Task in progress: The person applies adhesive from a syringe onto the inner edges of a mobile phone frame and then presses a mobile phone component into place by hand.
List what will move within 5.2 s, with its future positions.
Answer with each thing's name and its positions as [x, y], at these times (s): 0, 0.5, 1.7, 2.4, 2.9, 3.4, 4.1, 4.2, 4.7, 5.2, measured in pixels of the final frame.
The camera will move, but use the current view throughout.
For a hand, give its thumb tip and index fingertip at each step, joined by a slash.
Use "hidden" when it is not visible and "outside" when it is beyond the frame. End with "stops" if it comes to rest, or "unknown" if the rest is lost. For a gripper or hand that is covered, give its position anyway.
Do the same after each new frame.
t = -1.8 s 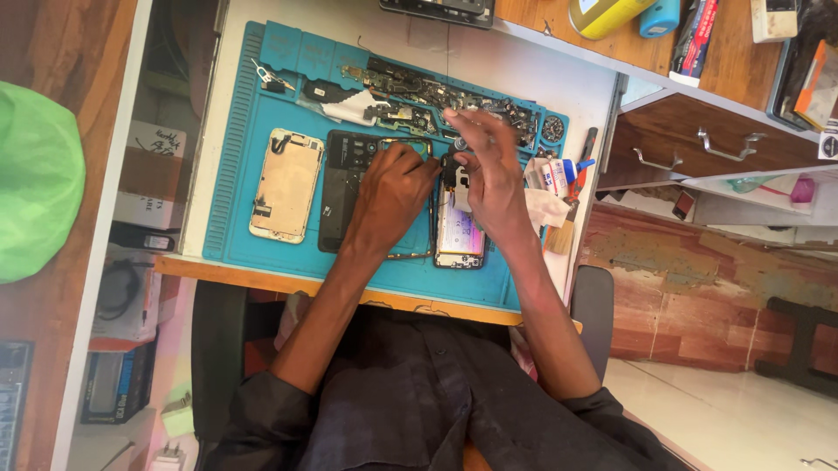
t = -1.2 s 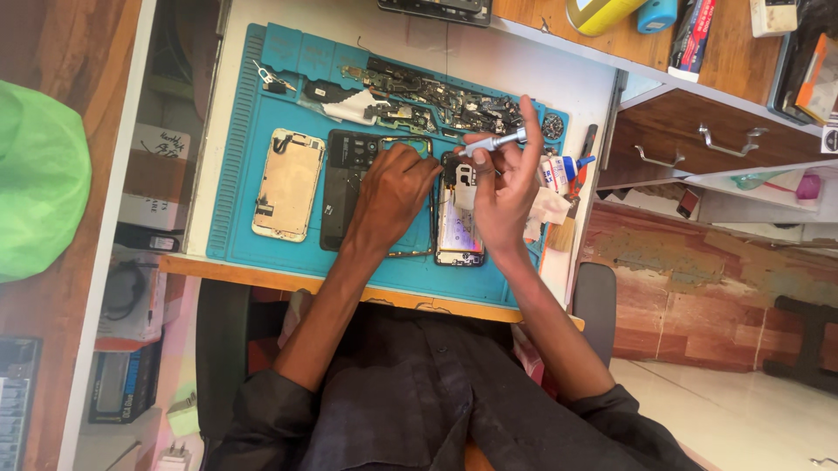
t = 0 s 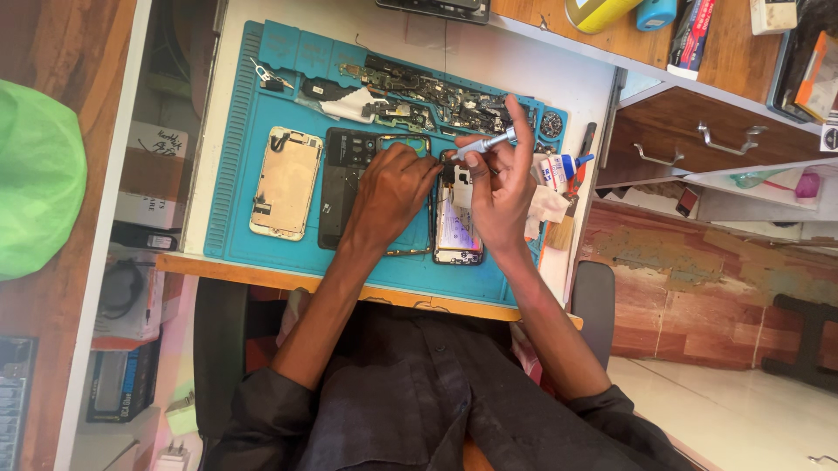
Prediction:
light blue and silver precision screwdriver: [483, 145] [492, 142] [490, 144] [490, 144] [490, 144] [487, 147] [481, 148] [481, 148] [471, 154] [463, 183]
left hand: [439, 172]/[431, 165] [439, 171]/[432, 166] [430, 162]/[424, 155] stops
right hand: [467, 154]/[513, 102] [483, 146]/[527, 100] [479, 147]/[519, 107] [477, 147]/[518, 107] [479, 147]/[520, 106] [475, 148]/[509, 104] [464, 152]/[497, 105] [463, 153]/[496, 105] [470, 165]/[476, 113] [458, 180]/[457, 144]

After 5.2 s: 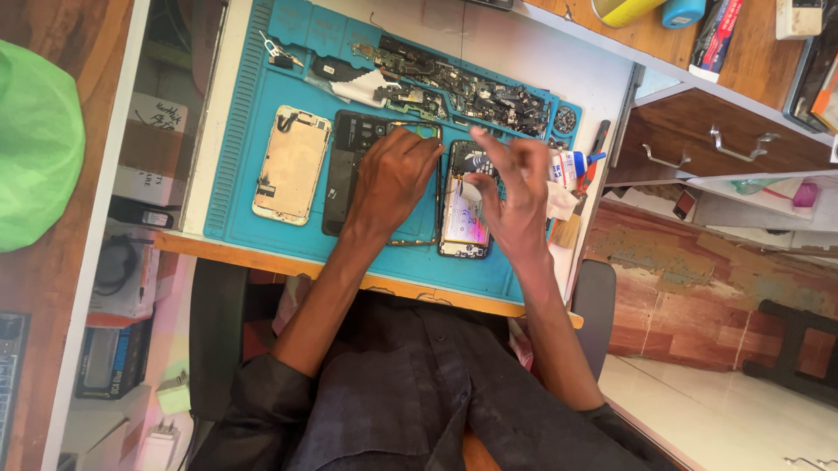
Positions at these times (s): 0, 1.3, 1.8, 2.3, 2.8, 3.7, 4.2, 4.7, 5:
light blue and silver precision screwdriver: [479, 177] [515, 148] [511, 148] [551, 141] [551, 143] [545, 142] [539, 135] [532, 137] [531, 136]
left hand: [441, 152]/[437, 146] [451, 162]/[446, 153] [454, 165]/[449, 160] [452, 164]/[449, 156] [452, 165]/[451, 158] stops
right hand: [473, 173]/[477, 135] [496, 153]/[554, 117] [492, 152]/[549, 110] [535, 143]/[592, 114] [531, 146]/[590, 110] [536, 152]/[581, 104] [538, 139]/[561, 96] [522, 144]/[545, 99] [515, 142]/[542, 99]

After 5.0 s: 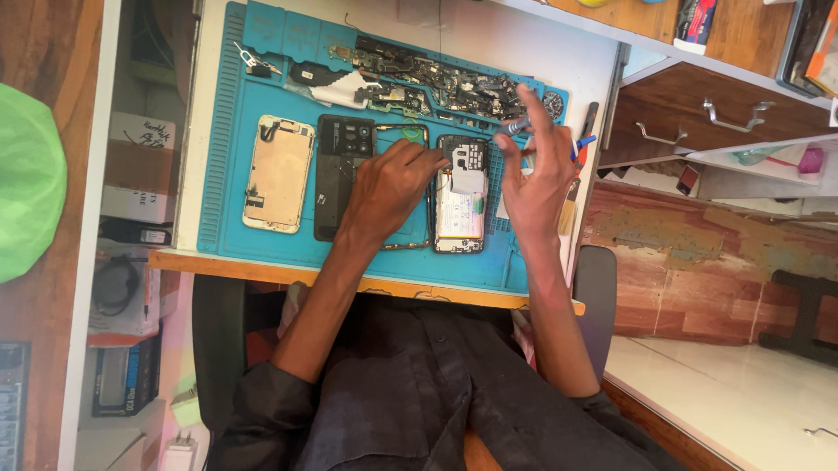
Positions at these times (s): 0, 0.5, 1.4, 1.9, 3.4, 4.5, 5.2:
light blue and silver precision screwdriver: [513, 128] [519, 128] [501, 144] [496, 145] [499, 134] [499, 132] [482, 134]
right hand: [498, 136]/[521, 90] [513, 138]/[535, 89] [478, 152]/[539, 99] [476, 154]/[534, 101] [485, 140]/[533, 92] [484, 138]/[534, 89] [481, 143]/[501, 91]

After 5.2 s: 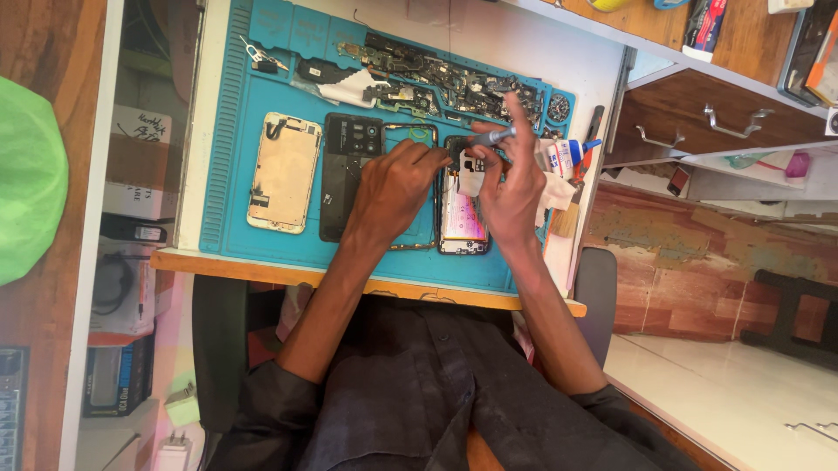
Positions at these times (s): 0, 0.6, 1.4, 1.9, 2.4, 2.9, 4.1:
light blue and silver precision screwdriver: [492, 136] [485, 138] [482, 137] [494, 148] [499, 145] [502, 145] [522, 154]
right hand: [490, 144]/[514, 93] [495, 149]/[494, 103] [483, 146]/[494, 99] [475, 155]/[529, 102] [481, 152]/[535, 102] [483, 151]/[540, 102] [507, 158]/[557, 119]

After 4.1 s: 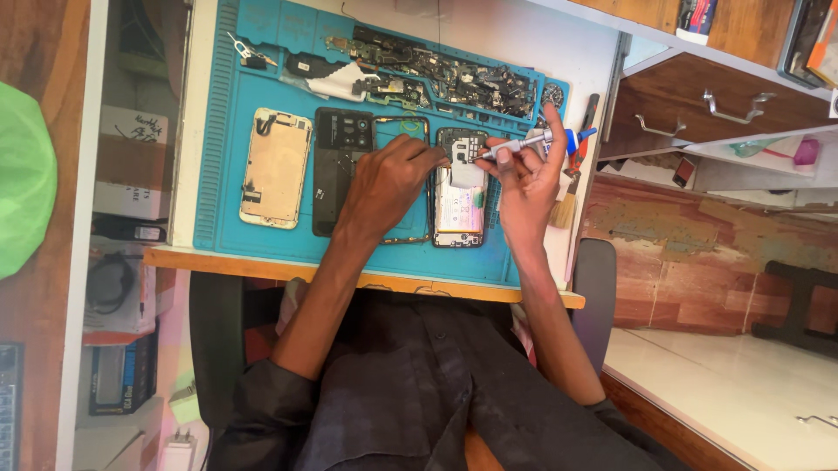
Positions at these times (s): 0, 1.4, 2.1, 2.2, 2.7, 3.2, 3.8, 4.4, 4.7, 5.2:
light blue and silver precision screwdriver: [516, 145] [507, 150] [488, 153] [489, 150] [485, 155] [532, 148] [502, 152] [506, 153] [542, 143] [535, 140]
left hand: [428, 166]/[441, 156] [432, 165]/[442, 157] [433, 166]/[440, 158] [433, 165]/[439, 158] [437, 165]/[439, 156] [440, 167]/[442, 160] [446, 173]/[444, 162] [442, 170]/[444, 162] stops
right hand: [500, 149]/[550, 109] [497, 156]/[538, 108] [484, 164]/[497, 115] [487, 158]/[504, 116] [500, 159]/[489, 118] [513, 148]/[566, 110] [482, 158]/[541, 111] [487, 158]/[545, 112] [525, 141]/[587, 110] [519, 141]/[573, 103]

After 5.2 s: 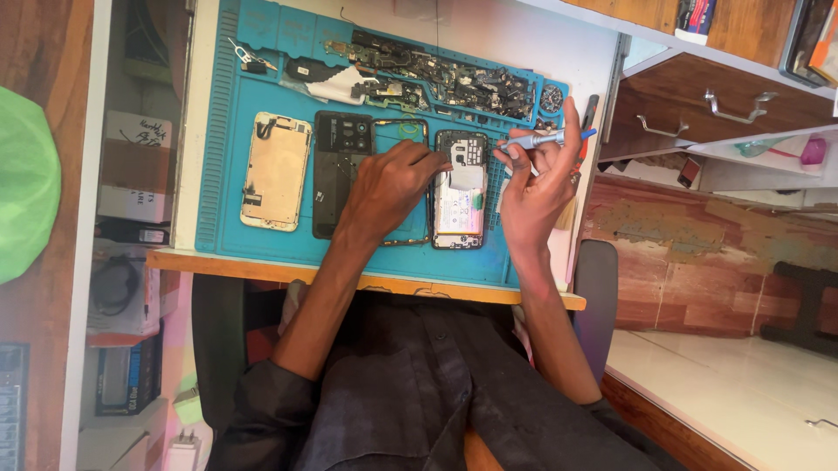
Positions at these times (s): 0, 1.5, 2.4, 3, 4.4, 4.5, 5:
light blue and silver precision screwdriver: [533, 141] [517, 138] [513, 149] [497, 155] [504, 123] [499, 123] [493, 122]
right hand: [517, 142]/[571, 104] [513, 140]/[531, 100] [495, 154]/[557, 111] [480, 161]/[539, 114] [496, 132]/[531, 80] [497, 134]/[520, 81] [485, 133]/[508, 82]

